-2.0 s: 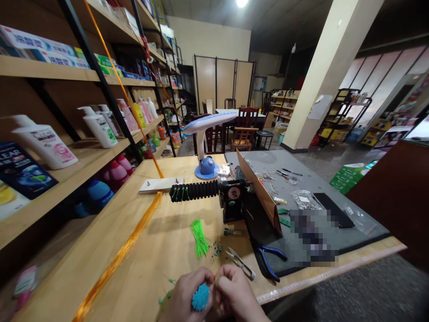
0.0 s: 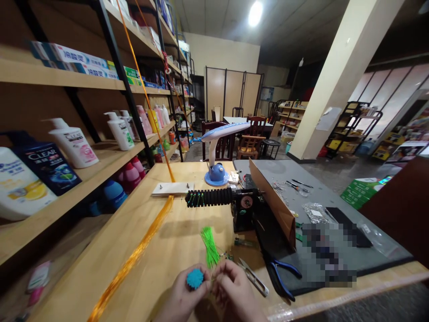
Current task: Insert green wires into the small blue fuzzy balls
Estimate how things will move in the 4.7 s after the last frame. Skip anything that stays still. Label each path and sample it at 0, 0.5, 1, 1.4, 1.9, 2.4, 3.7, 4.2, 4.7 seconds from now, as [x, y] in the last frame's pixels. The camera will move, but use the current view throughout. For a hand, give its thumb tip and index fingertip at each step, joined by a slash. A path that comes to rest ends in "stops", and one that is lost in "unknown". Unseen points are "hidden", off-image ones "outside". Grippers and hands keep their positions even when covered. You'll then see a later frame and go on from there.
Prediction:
blue fuzzy ball cluster: [194, 279] [194, 279] [193, 278] [194, 281] [197, 279] [198, 275] [200, 277] [201, 280] [205, 280]
right hand: [213, 277]/[214, 277] [210, 281]/[210, 285] [217, 269]/[214, 281] [209, 280]/[211, 285] [212, 282]/[214, 289] [216, 289]/[209, 298] [211, 284]/[212, 284] [211, 276]/[212, 282] [219, 284]/[218, 292]

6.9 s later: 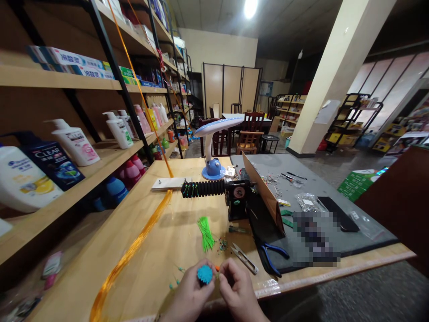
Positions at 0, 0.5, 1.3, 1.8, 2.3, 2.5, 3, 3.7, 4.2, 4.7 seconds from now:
blue fuzzy ball cluster: [205, 275] [204, 275] [205, 275] [204, 271] [205, 272] [204, 271] [205, 273] [205, 274] [206, 280] [209, 282]
left hand: [219, 275]/[215, 278] [216, 274]/[215, 280] [216, 280]/[214, 283] [218, 272]/[215, 280] [219, 274]/[216, 279] [218, 273]/[214, 276] [219, 274]/[216, 279] [218, 272]/[215, 282] [216, 278]/[216, 282] [213, 287]/[214, 288]

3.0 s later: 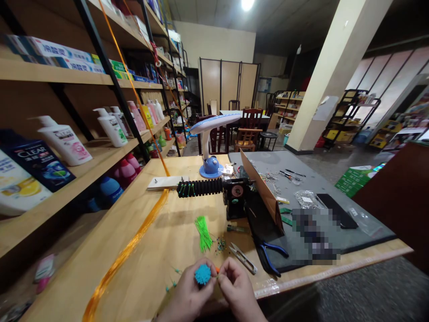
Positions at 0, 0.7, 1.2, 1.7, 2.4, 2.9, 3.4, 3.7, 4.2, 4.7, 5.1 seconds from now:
blue fuzzy ball cluster: [202, 275] [203, 275] [204, 282] [207, 284] [199, 264] [199, 262] [199, 262] [200, 262] [202, 264] [202, 262] [200, 259]
left hand: [217, 276]/[214, 280] [216, 274]/[213, 283] [214, 279]/[214, 284] [210, 289]/[212, 289] [212, 267]/[207, 273] [212, 265]/[207, 268] [210, 263]/[208, 268] [211, 268]/[206, 270] [212, 273]/[207, 273] [210, 276]/[210, 279] [208, 273]/[207, 272]
right hand: [215, 274]/[221, 280] [217, 279]/[219, 283] [216, 275]/[220, 279] [213, 277]/[219, 282] [211, 274]/[209, 277] [212, 269]/[208, 271] [213, 269]/[209, 274] [212, 271]/[214, 276] [215, 274]/[217, 279] [213, 274]/[216, 274] [216, 271]/[219, 278]

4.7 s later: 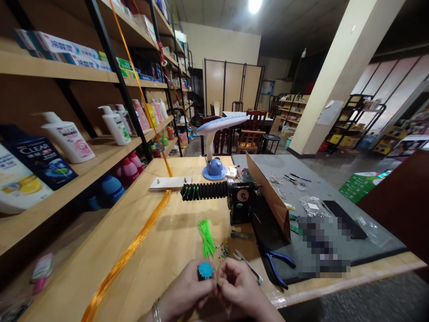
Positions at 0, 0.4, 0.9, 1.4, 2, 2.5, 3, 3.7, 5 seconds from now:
blue fuzzy ball cluster: [205, 270] [204, 267] [205, 269] [202, 266] [204, 281] [194, 271] [195, 271] [199, 276] [201, 270]
left hand: [214, 287]/[213, 289] [212, 282]/[211, 281] [216, 284]/[215, 287] [220, 269]/[214, 278] [223, 280]/[217, 282] [212, 273]/[209, 277] [213, 275]/[210, 278] [212, 282]/[210, 285] [213, 275]/[208, 285]

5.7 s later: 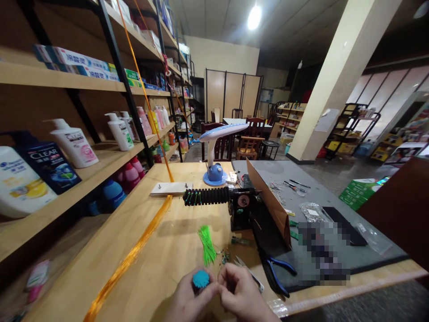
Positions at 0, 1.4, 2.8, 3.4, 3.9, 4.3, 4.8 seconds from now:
blue fuzzy ball cluster: [200, 279] [195, 273] hidden [206, 288] [204, 283] [205, 290] [201, 281]
left hand: [219, 279]/[212, 290] [213, 269]/[209, 284] unknown
right hand: [220, 293]/[221, 291] [213, 287]/[220, 286] [223, 277]/[221, 284] [216, 294]/[220, 294] stops

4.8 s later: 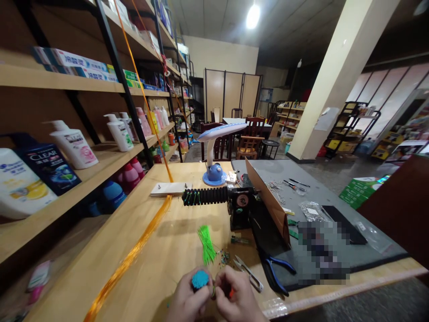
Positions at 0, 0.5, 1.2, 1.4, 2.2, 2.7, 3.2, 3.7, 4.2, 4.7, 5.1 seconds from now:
blue fuzzy ball cluster: [200, 280] [198, 278] [197, 277] [192, 275] [198, 282] [198, 281] [198, 280] [198, 279] stops
left hand: [215, 285]/[209, 294] [217, 281]/[209, 295] [218, 272]/[212, 289] [214, 268]/[208, 286] [213, 285]/[209, 293] unknown
right hand: [217, 293]/[218, 295] [212, 288]/[216, 292] [210, 284]/[217, 288] [210, 285]/[218, 286] [209, 283]/[216, 287] [212, 291]/[213, 288] [212, 290]/[214, 291] [209, 288]/[214, 291] [210, 292]/[214, 295] [210, 291]/[217, 292] [215, 276]/[218, 281]

